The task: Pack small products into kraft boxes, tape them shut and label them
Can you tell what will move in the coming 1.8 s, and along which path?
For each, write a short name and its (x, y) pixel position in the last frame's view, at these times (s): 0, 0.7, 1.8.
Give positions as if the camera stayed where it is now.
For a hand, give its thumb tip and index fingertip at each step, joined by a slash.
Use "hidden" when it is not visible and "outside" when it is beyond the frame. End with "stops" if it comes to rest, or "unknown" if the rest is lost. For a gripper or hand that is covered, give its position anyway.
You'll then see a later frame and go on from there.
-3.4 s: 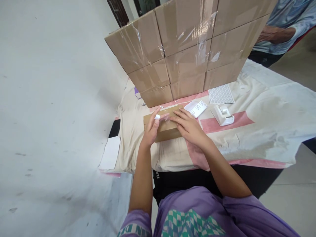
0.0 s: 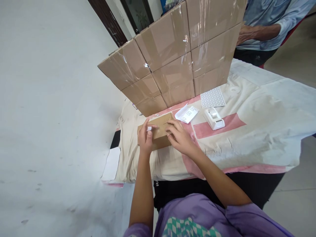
small kraft cardboard box: (158, 132) (159, 131) (164, 131)
small white sticker with tape: (150, 128) (171, 129) (179, 122)
left hand: (150, 130)/(149, 118) (166, 136)/(154, 118) (161, 133)/(155, 119)
right hand: (169, 133)/(164, 132) (176, 128)/(174, 131) (183, 127)/(179, 127)

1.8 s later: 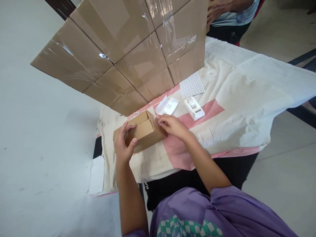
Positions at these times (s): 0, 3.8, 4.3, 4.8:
small kraft cardboard box: (141, 133) hidden (107, 141) (123, 124)
purple tissue pack: hidden (6, 142) (71, 145) (135, 148)
left hand: (136, 137)/(128, 121) (52, 131)/(14, 144) unknown

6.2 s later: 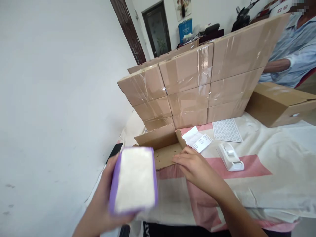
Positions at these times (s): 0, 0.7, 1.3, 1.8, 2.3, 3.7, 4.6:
small kraft cardboard box: (160, 149) (159, 154) (165, 165) (163, 180) (163, 177) (166, 175) (168, 167)
purple tissue pack: (168, 172) (162, 149) (168, 162) (164, 157) stops
right hand: (180, 163)/(172, 166) (178, 168)/(167, 168) (180, 179)/(171, 182) (194, 194)/(179, 173) (181, 171)/(175, 154) (179, 162)/(188, 168) (204, 145)/(205, 149)

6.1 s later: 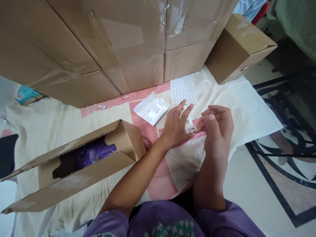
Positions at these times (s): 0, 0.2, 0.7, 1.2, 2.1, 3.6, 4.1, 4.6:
white tape dispenser: (188, 124) (184, 122) (178, 124) (181, 125) (188, 123) stops
left hand: (198, 129)/(193, 105) (199, 127)/(190, 104) (200, 128)/(190, 104) (200, 129)/(192, 105) (188, 117)/(183, 111) (186, 113)/(182, 113) (187, 115)/(182, 113) (187, 116)/(182, 112)
right hand: (207, 115)/(208, 108) (206, 116)/(207, 111) (194, 122)/(196, 122) (193, 120)/(193, 121) (197, 122)/(196, 122) unknown

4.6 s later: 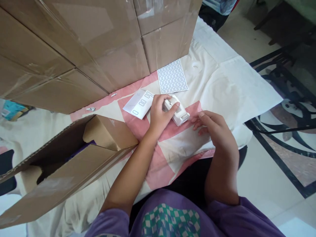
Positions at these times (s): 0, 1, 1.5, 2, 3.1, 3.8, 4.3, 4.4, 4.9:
strip of clear tape: hidden hidden hidden hidden (187, 121) (187, 121) (186, 122) (187, 122) (181, 117)
left hand: (178, 103)/(172, 101) (177, 103)/(171, 101) (178, 101)/(172, 101) (176, 97)/(170, 103) (176, 99)/(172, 102) (178, 99)/(172, 103) (177, 98)/(171, 102) (176, 98)/(170, 100) (178, 112)/(174, 107)
right hand: (198, 113)/(194, 120) (192, 118)/(193, 126) (195, 117)/(191, 115) (187, 108)/(183, 114) (185, 121)/(191, 128) (187, 120)/(192, 128) (185, 122)/(192, 129) (187, 121)/(191, 128) (190, 124)/(187, 121)

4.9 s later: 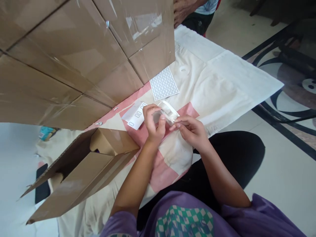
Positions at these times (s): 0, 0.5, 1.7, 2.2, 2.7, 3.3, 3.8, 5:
small kraft cardboard box: (85, 171) (85, 171) (84, 189) (95, 168) (96, 170) (92, 171) (94, 167) (81, 175)
partly used label sheet: (135, 115) (135, 115) (135, 115) (135, 115) (135, 115) (135, 115) (135, 115) (128, 116)
strip of clear tape: (168, 119) (157, 147) outside (93, 222) (40, 191) (84, 158) (93, 154) (68, 178)
left hand: (164, 116)/(161, 111) (154, 153)/(152, 150) outside (82, 236)/outside (22, 219)/(18, 199) (71, 180)/(80, 156) (78, 165)/(79, 150) (167, 172)/(169, 172)
right hand: (177, 125)/(175, 123) (159, 148)/(155, 153) (96, 193)/(71, 175) (108, 151)/(75, 140) (100, 158)/(92, 157) (99, 158)/(92, 155) (100, 157)/(92, 155) (139, 122)/(139, 115)

